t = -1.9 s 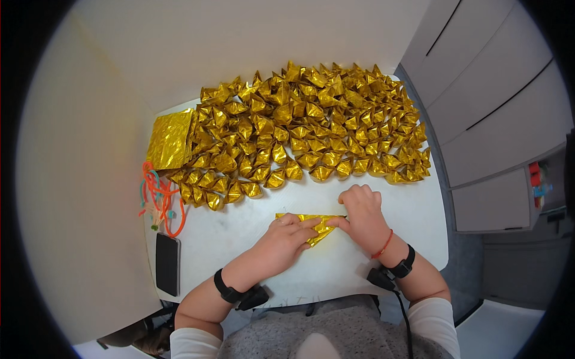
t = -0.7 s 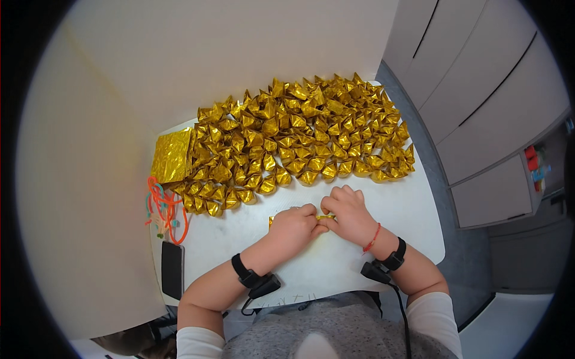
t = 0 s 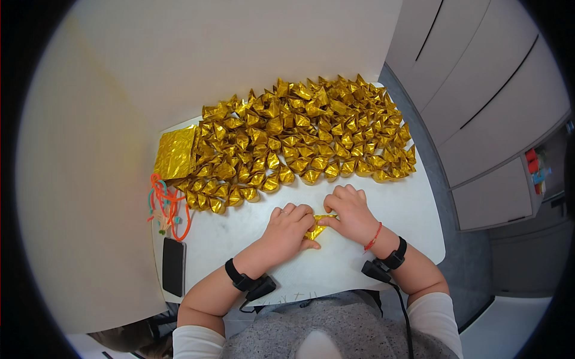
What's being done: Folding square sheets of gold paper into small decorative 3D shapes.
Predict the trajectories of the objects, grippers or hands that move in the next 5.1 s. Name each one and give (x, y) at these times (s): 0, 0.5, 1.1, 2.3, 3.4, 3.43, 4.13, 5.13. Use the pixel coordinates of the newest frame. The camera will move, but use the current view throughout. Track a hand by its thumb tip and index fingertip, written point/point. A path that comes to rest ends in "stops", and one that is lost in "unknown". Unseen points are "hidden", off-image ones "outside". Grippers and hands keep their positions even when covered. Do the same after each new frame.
left hand: (316, 249)/(311, 229) (305, 246)/(304, 231) (287, 227)/(286, 222) (298, 239)/(298, 232) (307, 243)/(308, 230) (307, 243)/(309, 231) (307, 249)/(305, 237) (307, 252)/(306, 238)
right hand: (323, 222)/(330, 213) (324, 229)/(323, 229) (315, 263)/(299, 247) (329, 219)/(327, 218) (325, 235)/(328, 229) (324, 233)/(328, 228) (320, 229)/(324, 221) (320, 227)/(325, 218)

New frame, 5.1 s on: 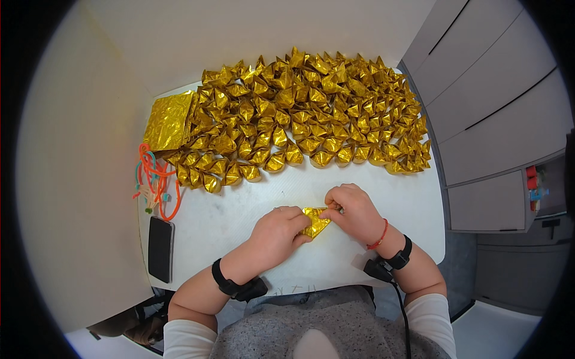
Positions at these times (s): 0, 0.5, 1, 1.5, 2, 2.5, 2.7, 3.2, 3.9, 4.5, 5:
right hand: (324, 215)/(332, 206) (328, 214)/(332, 204) (338, 212)/(340, 203) (337, 210)/(340, 202) (337, 210)/(340, 202) (328, 217)/(333, 206) (329, 215)/(338, 201) (346, 205)/(352, 196) (326, 213)/(339, 195) stops

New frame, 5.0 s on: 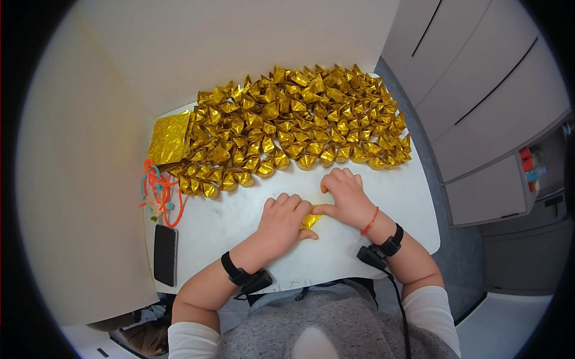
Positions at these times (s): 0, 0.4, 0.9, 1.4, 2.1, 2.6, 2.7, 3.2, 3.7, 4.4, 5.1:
folded gold foil paper: (310, 219) (305, 217) (302, 218) (301, 212) (298, 213) (299, 214) (299, 215) (299, 215) (299, 216) (303, 225) (305, 222)
left hand: (315, 238)/(308, 212) (307, 236)/(304, 209) (292, 226)/(288, 211) (291, 228)/(296, 222) (293, 222)/(292, 218) (291, 218)/(288, 214) (291, 218)/(288, 214) (291, 218)/(287, 214) (290, 218)/(290, 210) (297, 225)/(298, 221) (304, 220)/(305, 216)
right hand: (318, 212)/(327, 194) (316, 212)/(326, 195) (316, 214)/(316, 204) (318, 213)/(315, 211) (309, 217)/(313, 215) (308, 212)/(313, 209) (308, 213)/(313, 209) (308, 213)/(313, 209) (307, 214)/(308, 208) (310, 226)/(313, 226) (309, 221)/(315, 224)

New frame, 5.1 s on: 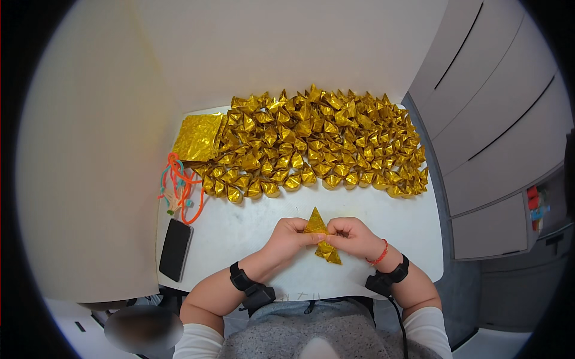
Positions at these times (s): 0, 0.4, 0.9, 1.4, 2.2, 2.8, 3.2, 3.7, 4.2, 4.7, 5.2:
folded gold foil paper: (322, 238) (322, 242) (321, 246) (319, 241) (325, 229) (330, 225) (328, 225) (330, 228) (331, 222) (344, 212) (334, 218)
left hand: (321, 236)/(323, 232) (317, 230)/(321, 235) (313, 229)/(316, 239) (319, 229)/(323, 237) (324, 234)/(313, 246) (325, 240)/(314, 245) (323, 240)/(316, 243) stops
right hand: (326, 238)/(331, 241) (326, 244)/(329, 248) (324, 246)/(328, 251) (323, 243)/(326, 247) (327, 231)/(332, 236) (333, 226)/(337, 231) (332, 225)/(334, 231) (331, 228)/(334, 233) (335, 221)/(339, 227) (348, 209)/(350, 215) (339, 217)/(339, 221)

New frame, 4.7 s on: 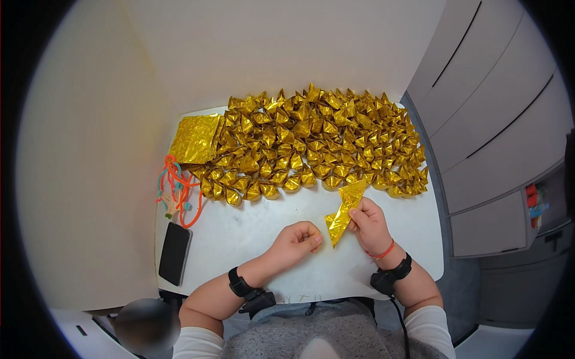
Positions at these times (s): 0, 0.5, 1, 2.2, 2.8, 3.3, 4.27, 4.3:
folded gold foil paper: (344, 213) (334, 220) (323, 236) (319, 234) (319, 234) (320, 246) (317, 250) (315, 254)
left hand: (322, 238)/(321, 242) (321, 238)/(319, 241) (314, 230)/(312, 227) (313, 254)/(320, 242) (311, 251)/(323, 233) (314, 241)/(319, 232) (317, 244)/(314, 243) (317, 245)/(315, 243)
right hand: (349, 210)/(350, 216) (340, 218)/(339, 223) (327, 237)/(333, 243) (329, 250)/(333, 246) (329, 246)/(336, 239) (327, 248)/(334, 239) (327, 239)/(329, 238) (328, 239)/(331, 238)

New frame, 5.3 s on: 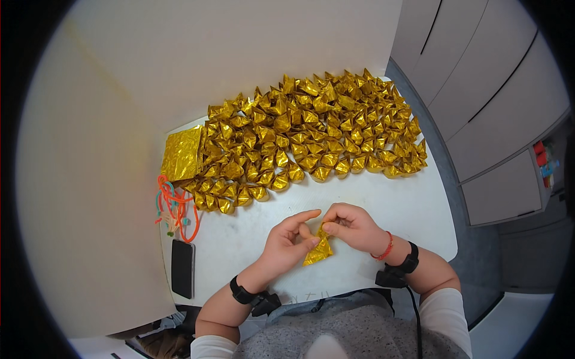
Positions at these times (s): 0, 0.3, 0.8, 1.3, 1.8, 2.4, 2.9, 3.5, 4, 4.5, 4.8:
folded gold foil paper: (319, 246) (326, 251) (322, 247) (322, 238) (324, 237) (324, 227) (316, 228) (319, 225) (322, 220) (325, 219) (323, 233)
left hand: (319, 240)/(319, 213) (320, 244)/(321, 237) (317, 241)/(318, 231) (315, 240)/(313, 211) (321, 246)/(317, 210) (310, 227)/(310, 227) (309, 231)/(313, 231) (313, 231)/(313, 230) (314, 230)/(316, 232) (310, 226)/(310, 218) (314, 234)/(314, 227)
right hand: (325, 228)/(324, 225) (323, 229)/(329, 232) (327, 225)/(321, 223) (318, 234)/(319, 232) (320, 234)/(319, 235) (327, 236)/(327, 227) (328, 233)/(323, 227) (330, 231)/(326, 225) (330, 222)/(328, 210) (331, 221)/(331, 213) (335, 242)/(334, 237)

